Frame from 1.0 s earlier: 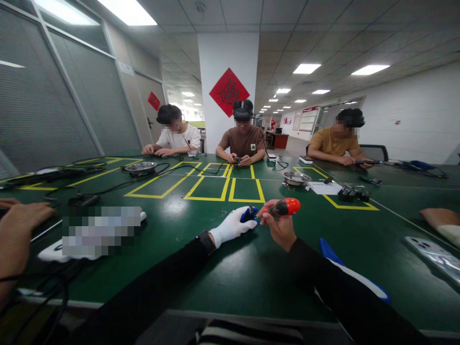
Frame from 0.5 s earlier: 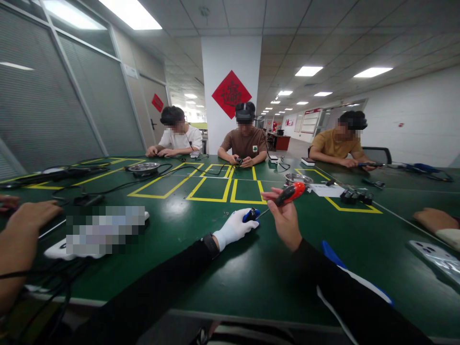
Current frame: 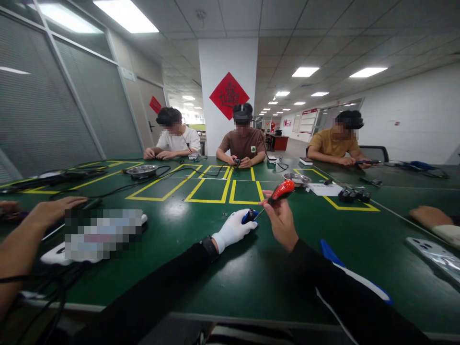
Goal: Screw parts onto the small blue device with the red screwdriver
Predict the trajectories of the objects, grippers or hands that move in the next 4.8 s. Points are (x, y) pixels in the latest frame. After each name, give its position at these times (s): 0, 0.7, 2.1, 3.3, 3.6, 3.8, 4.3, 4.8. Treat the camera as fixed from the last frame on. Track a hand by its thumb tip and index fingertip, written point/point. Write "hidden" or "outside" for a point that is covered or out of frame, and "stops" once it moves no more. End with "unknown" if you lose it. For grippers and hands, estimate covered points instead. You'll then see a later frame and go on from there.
right hand: (266, 205)/(268, 193) (273, 202)/(277, 189) (268, 204)/(271, 193) (275, 204)/(272, 194) (270, 202)/(272, 200) (270, 202)/(274, 198) (264, 204)/(268, 200) (268, 204)/(270, 195)

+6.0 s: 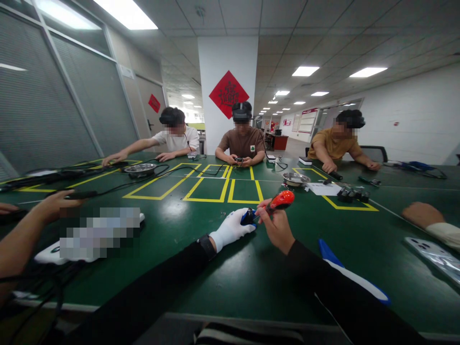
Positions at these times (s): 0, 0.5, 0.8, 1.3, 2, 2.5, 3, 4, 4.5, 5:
red and black screwdriver: (277, 202) (278, 203) (277, 202) (279, 197) (280, 194) (276, 199) (271, 191) (272, 195) stops
right hand: (260, 209)/(258, 213) (261, 209)/(259, 213) (262, 208)/(259, 211) (264, 202)/(262, 199) (266, 202)/(264, 201) (263, 206)/(260, 207) (265, 204)/(261, 192) (264, 204)/(264, 197) stops

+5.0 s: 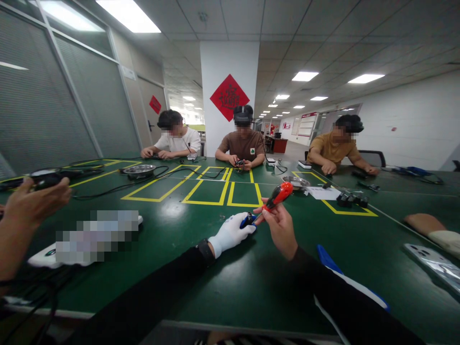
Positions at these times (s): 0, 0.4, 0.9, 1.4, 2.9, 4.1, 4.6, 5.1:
red and black screwdriver: (275, 199) (275, 200) (274, 200) (282, 205) (279, 204) (276, 204) (279, 204) (283, 205)

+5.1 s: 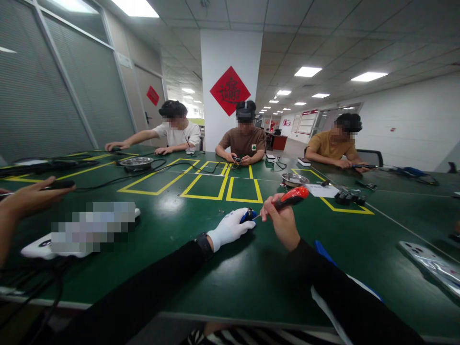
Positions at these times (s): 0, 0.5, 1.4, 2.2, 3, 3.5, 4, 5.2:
red and black screwdriver: (283, 200) (282, 201) (294, 207) (292, 204) (279, 209) (265, 207) (261, 210) (257, 211)
left hand: (255, 222)/(253, 219) (254, 222)/(252, 218) (252, 227)/(253, 201) (250, 224)/(246, 193) (224, 206)/(222, 198) stops
right hand: (267, 203)/(271, 201) (266, 204)/(266, 205) (299, 199)/(288, 208) (290, 197)/(283, 200) (265, 208)/(268, 203) (265, 204)/(265, 204) stops

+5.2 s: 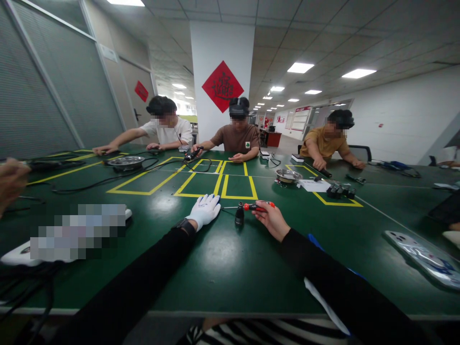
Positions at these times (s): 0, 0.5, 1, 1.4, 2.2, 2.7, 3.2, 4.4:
left hand: (220, 205)/(219, 197) (213, 201)/(215, 195) (217, 196)/(221, 195) (222, 196)/(223, 199) (220, 192)/(223, 196) (237, 210)/(238, 204) (240, 215)/(242, 217) (243, 209)/(238, 219)
right hand: (257, 203)/(257, 203) (260, 202)/(261, 202) (264, 200)/(264, 201) (266, 199)/(265, 200) (256, 217)/(255, 213) (248, 210)/(244, 209) (246, 217)/(240, 214) (245, 213)/(244, 214)

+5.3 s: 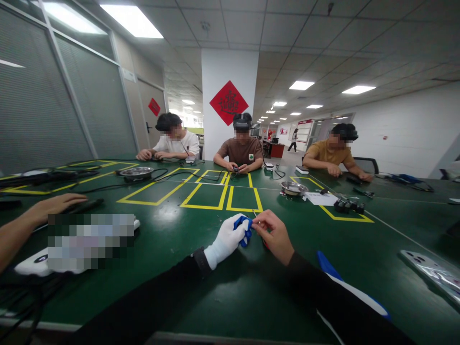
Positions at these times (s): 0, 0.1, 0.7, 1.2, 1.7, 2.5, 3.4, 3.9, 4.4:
red and black screwdriver: (262, 234) (263, 234) (261, 231) (264, 235) (260, 230) (260, 227) (262, 226) (270, 208) (264, 218)
small dark device: (247, 233) (247, 233) (247, 233) (247, 230) (246, 227) stops
left hand: (249, 221)/(249, 228) (250, 222)/(250, 228) (250, 221)/(247, 232) (248, 224)/(241, 200) (249, 235)/(248, 209) (249, 235)/(249, 212) (251, 234)/(249, 213) (251, 229)/(252, 215) (251, 230)/(252, 216)
right hand: (254, 225)/(253, 225) (254, 226)/(253, 226) (253, 226)/(254, 227) (265, 216)/(264, 216) (254, 228)/(253, 230) (252, 230)/(250, 231) (259, 227)/(262, 222) (266, 210)/(267, 208) (271, 209)/(269, 207)

